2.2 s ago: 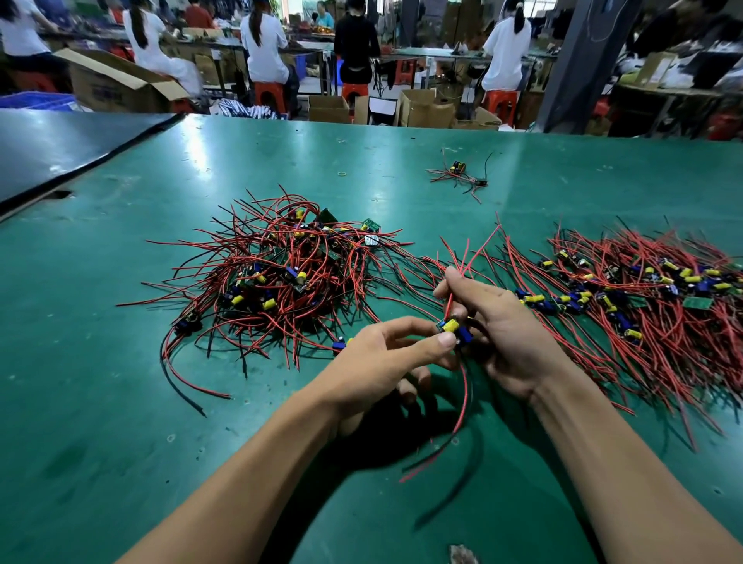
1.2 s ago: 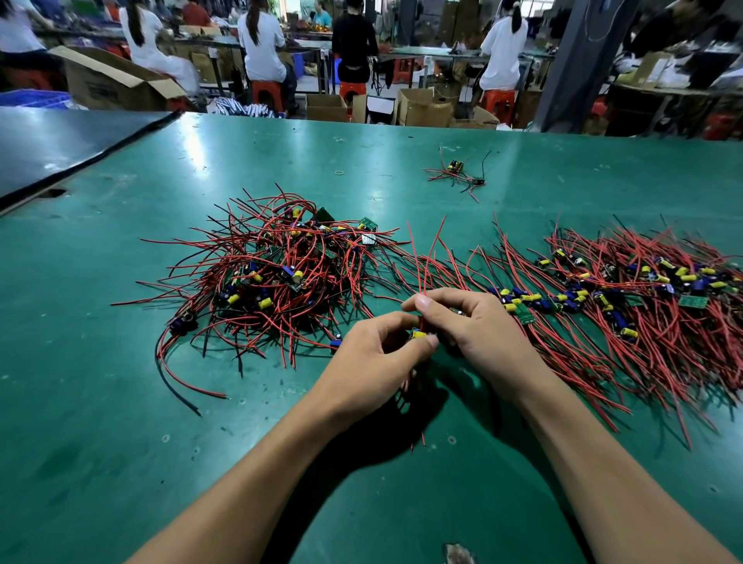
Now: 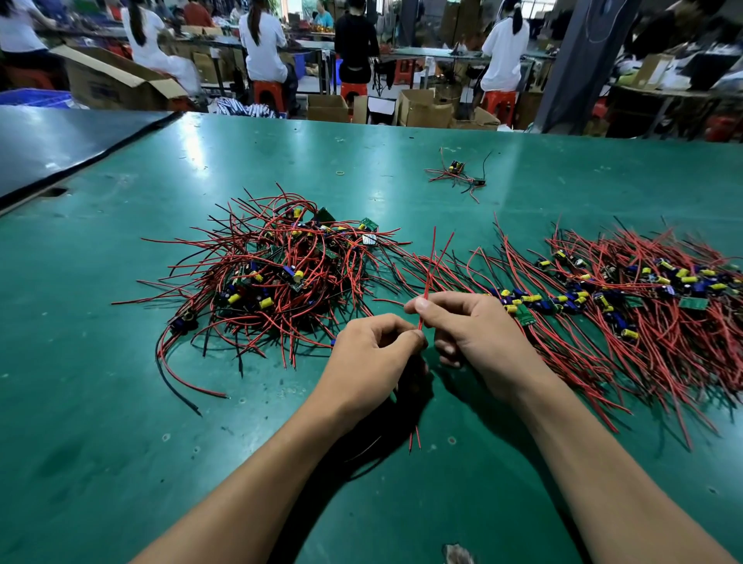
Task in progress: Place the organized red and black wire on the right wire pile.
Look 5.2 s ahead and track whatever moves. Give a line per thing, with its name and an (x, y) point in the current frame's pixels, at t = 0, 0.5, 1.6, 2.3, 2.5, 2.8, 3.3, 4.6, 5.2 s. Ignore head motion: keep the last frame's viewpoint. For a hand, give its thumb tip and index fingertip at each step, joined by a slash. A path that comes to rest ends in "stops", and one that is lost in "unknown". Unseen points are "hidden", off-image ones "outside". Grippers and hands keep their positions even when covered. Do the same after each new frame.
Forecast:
red and black wire with small circuit board: (418, 343) (429, 348) (382, 288) (414, 313) (430, 322) (421, 344) (413, 355) (403, 369) (406, 380)
left hand: (417, 335)/(426, 348) (432, 347)/(431, 363) (370, 269)/(370, 274) (415, 303)/(426, 316) (416, 318)/(414, 316) (425, 318)/(425, 330) (422, 342)/(424, 345) (419, 333)/(421, 342) (432, 348)/(427, 356)
right hand: (415, 301)/(407, 314) (478, 263)/(481, 286) (396, 297)/(396, 309) (425, 306)/(435, 313) (421, 302)/(432, 303) (412, 318)/(416, 322) (420, 298)/(415, 309) (411, 303)/(402, 320) (465, 272)/(461, 293)

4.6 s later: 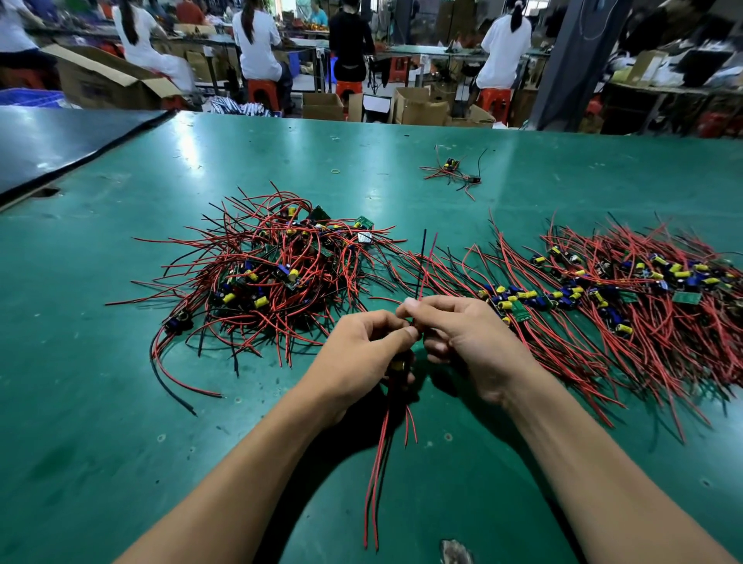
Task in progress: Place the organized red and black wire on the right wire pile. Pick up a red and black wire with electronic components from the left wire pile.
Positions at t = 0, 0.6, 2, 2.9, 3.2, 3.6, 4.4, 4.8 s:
red and black wire with small circuit board: (399, 366) (402, 377) (402, 377) (402, 311) (462, 281) (460, 313) (469, 299) hidden
red and black wire with small circuit board: (409, 421) (409, 421) (409, 421) (409, 421) (409, 421) (353, 336) (397, 337) (418, 301)
left hand: (414, 330)/(417, 339) (427, 345)/(423, 353) (426, 346)/(426, 352) (341, 257)/(372, 264) (354, 285)/(357, 294) (363, 327)/(365, 311) (358, 320)/(386, 310) (390, 293)/(397, 320)
right hand: (406, 300)/(397, 317) (460, 269)/(456, 290) (467, 259)/(459, 281) (397, 322)/(400, 295) (454, 286)/(465, 267) (425, 296)/(428, 281) (389, 351)/(393, 329) (399, 310)/(418, 296)

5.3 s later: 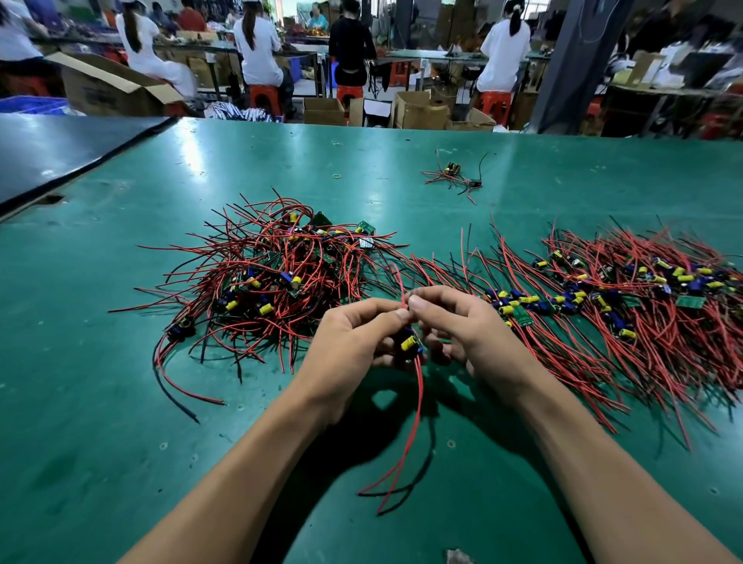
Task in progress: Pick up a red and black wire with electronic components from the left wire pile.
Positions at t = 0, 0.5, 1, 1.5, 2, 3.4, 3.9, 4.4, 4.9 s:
red and black wire with small circuit board: (409, 343) (408, 359) (424, 372) (409, 371) (410, 375) (386, 383) (376, 386) (388, 372) (404, 371)
left hand: (409, 317)/(420, 321) (411, 332)/(409, 343) (432, 356)/(433, 348) (423, 343)/(432, 348) (424, 349)/(427, 354) (413, 327)/(421, 339) (414, 331)/(425, 340) (407, 327)/(417, 339) (422, 338)/(422, 349)
right hand: (405, 305)/(400, 310) (404, 315)/(404, 330) (417, 295)/(399, 315) (419, 322)/(409, 307) (423, 294)/(431, 300) (428, 294)/(436, 287) (417, 313)/(410, 306) (427, 295)/(430, 306) (446, 281)/(436, 291)

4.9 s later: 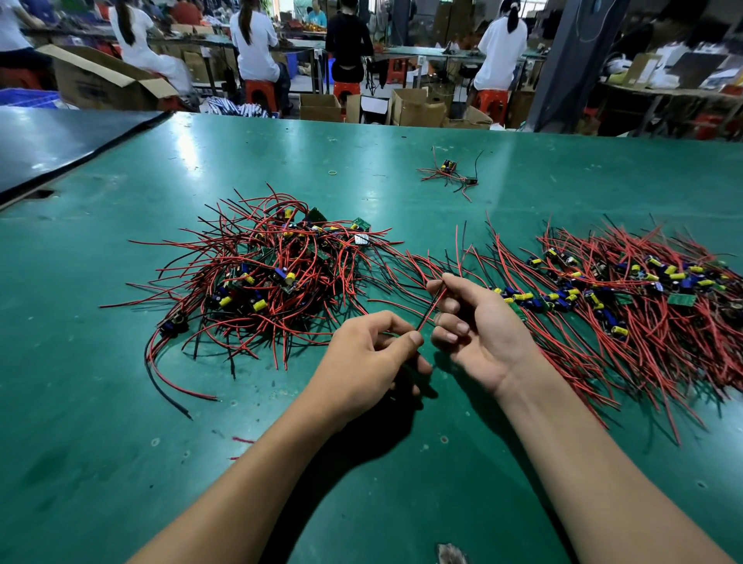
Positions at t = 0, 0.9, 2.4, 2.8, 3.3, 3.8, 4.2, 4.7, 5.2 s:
red and black wire with small circuit board: (397, 367) (361, 342) (410, 344) (402, 362) (396, 362) (399, 375) (387, 365) (392, 375) (393, 379)
left hand: (416, 335)/(415, 345) (359, 275)/(364, 277) (409, 329)/(386, 323) (404, 346)/(411, 339) (403, 340)/(409, 347) (414, 354)/(414, 360) (404, 328)/(412, 341) (417, 342)/(414, 355) (418, 342)/(418, 353)
right hand: (440, 277)/(430, 287) (381, 347)/(382, 344) (399, 309)/(396, 322) (398, 322)/(389, 316) (394, 319)/(391, 322) (415, 300)/(405, 305) (396, 312)/(392, 321) (430, 289)/(431, 293) (445, 270)/(439, 283)

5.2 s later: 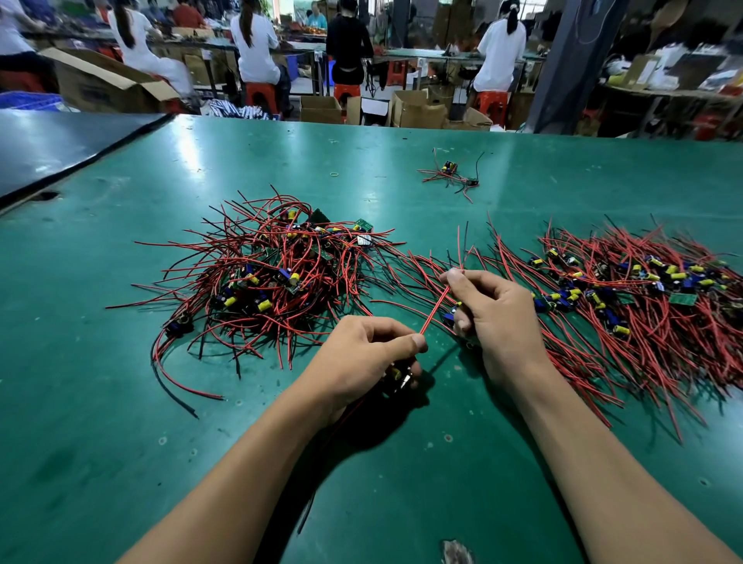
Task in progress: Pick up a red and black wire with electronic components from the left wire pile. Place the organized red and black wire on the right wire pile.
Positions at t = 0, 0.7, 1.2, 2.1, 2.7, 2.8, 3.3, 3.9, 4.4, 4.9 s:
red and black wire with small circuit board: (397, 378) (392, 371) (441, 302) hidden hidden hidden hidden hidden hidden hidden
red and black wire with small circuit board: hidden hidden hidden (342, 311) (415, 361) (412, 358) (395, 322) (490, 244) (396, 316) (413, 328)
left hand: (421, 341)/(422, 352) (409, 323)/(412, 335) (391, 302)/(398, 292) (355, 308)/(358, 304) (432, 350)/(440, 342) (436, 348)/(440, 342) (372, 282)/(400, 315) (384, 318)/(380, 321) (397, 290)/(396, 319) (407, 319)/(409, 310)
right hand: (448, 270)/(442, 283) (446, 263)/(439, 283) (423, 300)/(431, 297) (436, 314)/(423, 305) (410, 332)/(383, 302) (404, 326)/(384, 310) (407, 322)/(402, 311) (503, 244)/(498, 248) (402, 301)/(403, 305) (411, 297)/(410, 298)

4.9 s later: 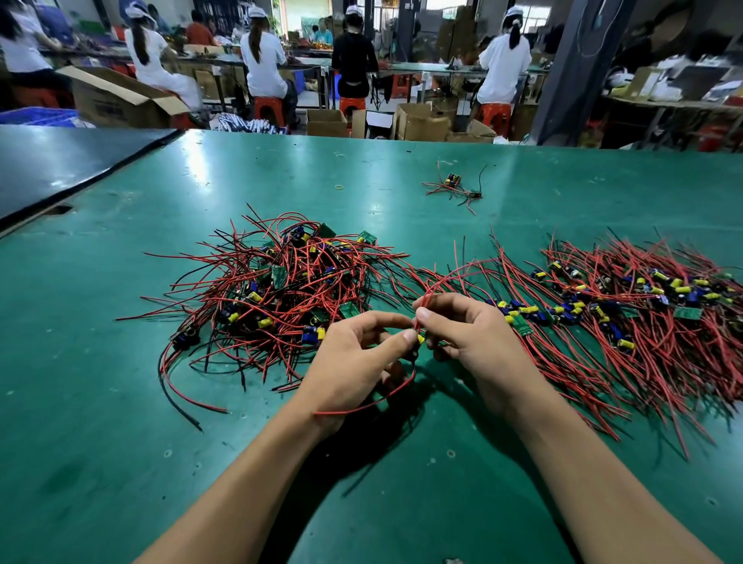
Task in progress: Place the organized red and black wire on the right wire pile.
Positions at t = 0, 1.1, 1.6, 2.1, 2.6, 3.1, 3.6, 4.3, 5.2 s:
red and black wire with small circuit board: (416, 342) (410, 368) (410, 383) (402, 383) (400, 387) (393, 383) (396, 388) (379, 321) (400, 337)
left hand: (410, 334)/(412, 324) (417, 349)/(416, 360) (416, 338)/(426, 351) (417, 345)/(419, 356) (417, 349)/(420, 360) (414, 339)/(417, 356) (425, 347)/(424, 363) (352, 282)/(355, 290) (404, 319)/(398, 326)
right hand: (414, 312)/(412, 312) (434, 306)/(419, 313) (411, 314)/(407, 312) (422, 316)/(407, 319) (453, 283)/(434, 296) (426, 298)/(427, 327) (457, 285)/(462, 306) (370, 354)/(388, 351) (403, 328)/(404, 330)

